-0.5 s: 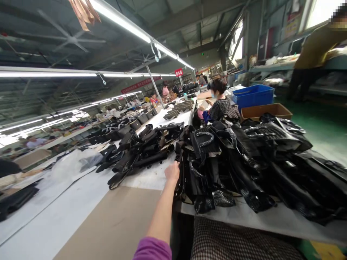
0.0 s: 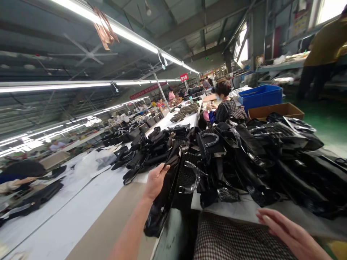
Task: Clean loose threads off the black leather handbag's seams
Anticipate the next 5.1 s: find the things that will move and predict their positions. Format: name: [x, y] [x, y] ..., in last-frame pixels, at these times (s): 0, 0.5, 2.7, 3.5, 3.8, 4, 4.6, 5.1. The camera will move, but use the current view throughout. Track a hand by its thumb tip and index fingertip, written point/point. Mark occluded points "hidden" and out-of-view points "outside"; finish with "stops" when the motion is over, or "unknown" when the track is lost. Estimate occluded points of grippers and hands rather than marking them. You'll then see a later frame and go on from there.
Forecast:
black leather handbag: [168, 191] [215, 250] [215, 236] [199, 245] [199, 245] [196, 251] outside outside
left hand: [168, 166]/[169, 173] [192, 240]/[194, 259] [229, 245]/[216, 254] [213, 240]/[201, 255] unknown
right hand: [266, 222]/[259, 216] [251, 196]/[233, 196] [220, 214]/[218, 203] [209, 221]/[209, 221] [204, 217]/[205, 216] [200, 214]/[205, 218] [195, 214]/[199, 222] [196, 211]/[200, 220]

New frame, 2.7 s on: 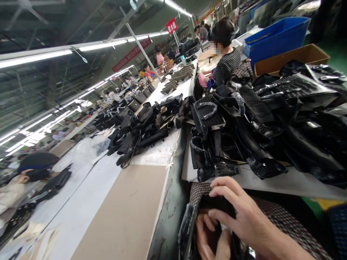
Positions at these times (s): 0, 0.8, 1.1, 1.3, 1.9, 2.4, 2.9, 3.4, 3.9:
black leather handbag: [209, 227] [192, 237] [191, 241] [188, 243] [174, 258] [174, 259] [179, 254] [183, 257] outside
left hand: [225, 230]/[210, 236] [207, 232]/[195, 239] unknown
right hand: [215, 207]/[213, 198] [203, 212]/[203, 215] [197, 208]/[197, 209] [193, 205]/[198, 210] [187, 207]/[191, 214] [188, 203]/[193, 212] [186, 206]/[190, 215] [190, 212]/[193, 222] [190, 206]/[194, 214]

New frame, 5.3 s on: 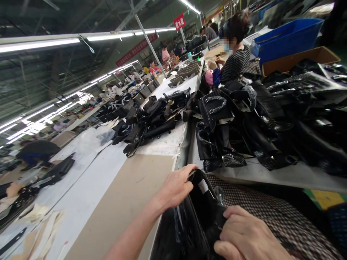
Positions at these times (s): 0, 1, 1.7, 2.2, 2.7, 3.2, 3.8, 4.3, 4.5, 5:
black leather handbag: [195, 220] [198, 202] [196, 207] [201, 206] [203, 204] [204, 209] [202, 219] [194, 218] [192, 221] [193, 222]
left hand: [189, 184]/[201, 170] [180, 180]/[192, 157] [187, 184]/[185, 181] [190, 177]/[187, 183] [194, 174]/[192, 179] [197, 177]/[193, 184] [193, 184]/[190, 191] [187, 191]/[185, 188] [183, 192]/[183, 189] [184, 194]/[189, 192]

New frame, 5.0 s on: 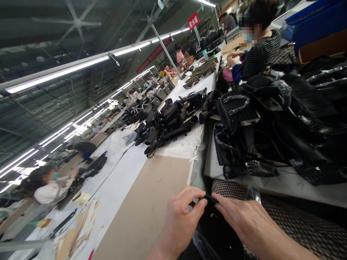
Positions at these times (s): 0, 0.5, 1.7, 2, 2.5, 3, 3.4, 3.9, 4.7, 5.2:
black leather handbag: [214, 233] [218, 237] [217, 240] [217, 244] [218, 253] [221, 252] [243, 247] [273, 247] [222, 219] [239, 226]
left hand: [203, 201]/[209, 200] [204, 202]/[210, 206] [193, 216]/[198, 221] [192, 219]/[195, 228] [196, 220]/[201, 226] [192, 223]/[198, 212] [205, 206]/[208, 193] outside/[236, 214] [201, 209]/[205, 204] [214, 208]/[217, 199]
right hand: [223, 205]/[214, 200] [220, 207]/[214, 210] [212, 201]/[204, 202] [201, 210]/[194, 209] [203, 214]/[197, 221] [209, 207]/[196, 205] [244, 196]/[232, 191] unknown

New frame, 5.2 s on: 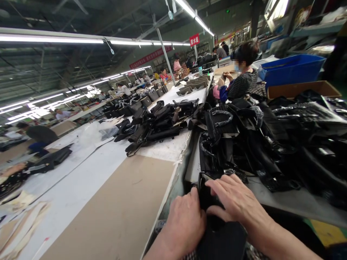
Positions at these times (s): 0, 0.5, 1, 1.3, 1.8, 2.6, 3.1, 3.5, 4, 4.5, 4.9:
black leather handbag: [217, 227] [211, 220] [217, 231] [218, 228] [212, 227] [212, 230] [210, 237] [210, 249] [217, 241] [214, 251] [213, 250]
left hand: [196, 210]/[199, 202] [190, 221]/[195, 207] [192, 236]/[197, 210] [195, 234]/[199, 208] [193, 229]/[198, 210] [196, 219]/[194, 207] [191, 218]/[187, 233] [203, 199]/[198, 207] [191, 238]/[192, 212] outside [182, 256]/outside
right hand: [214, 204]/[209, 193] [225, 196]/[211, 189] [215, 207]/[210, 199] [209, 187]/[208, 196] [206, 190]/[209, 198] [210, 184]/[214, 191] [206, 186]/[212, 193] [207, 193]/[211, 200] [199, 190]/[203, 195] [195, 188]/[199, 194] [198, 188]/[200, 194]

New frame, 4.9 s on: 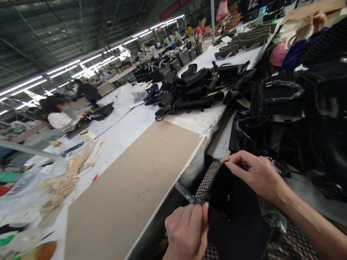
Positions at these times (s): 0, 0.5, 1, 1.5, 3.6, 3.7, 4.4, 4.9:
black leather handbag: [236, 217] [238, 212] [235, 215] [237, 212] [264, 228] [262, 227] [262, 222] [261, 219]
left hand: [203, 208]/[205, 223] [208, 202]/[202, 218] [194, 188]/[195, 213] [214, 181]/[215, 184] [267, 188]/[259, 190] [268, 189]/[261, 193] [270, 184]/[266, 185] [271, 181]/[263, 182]

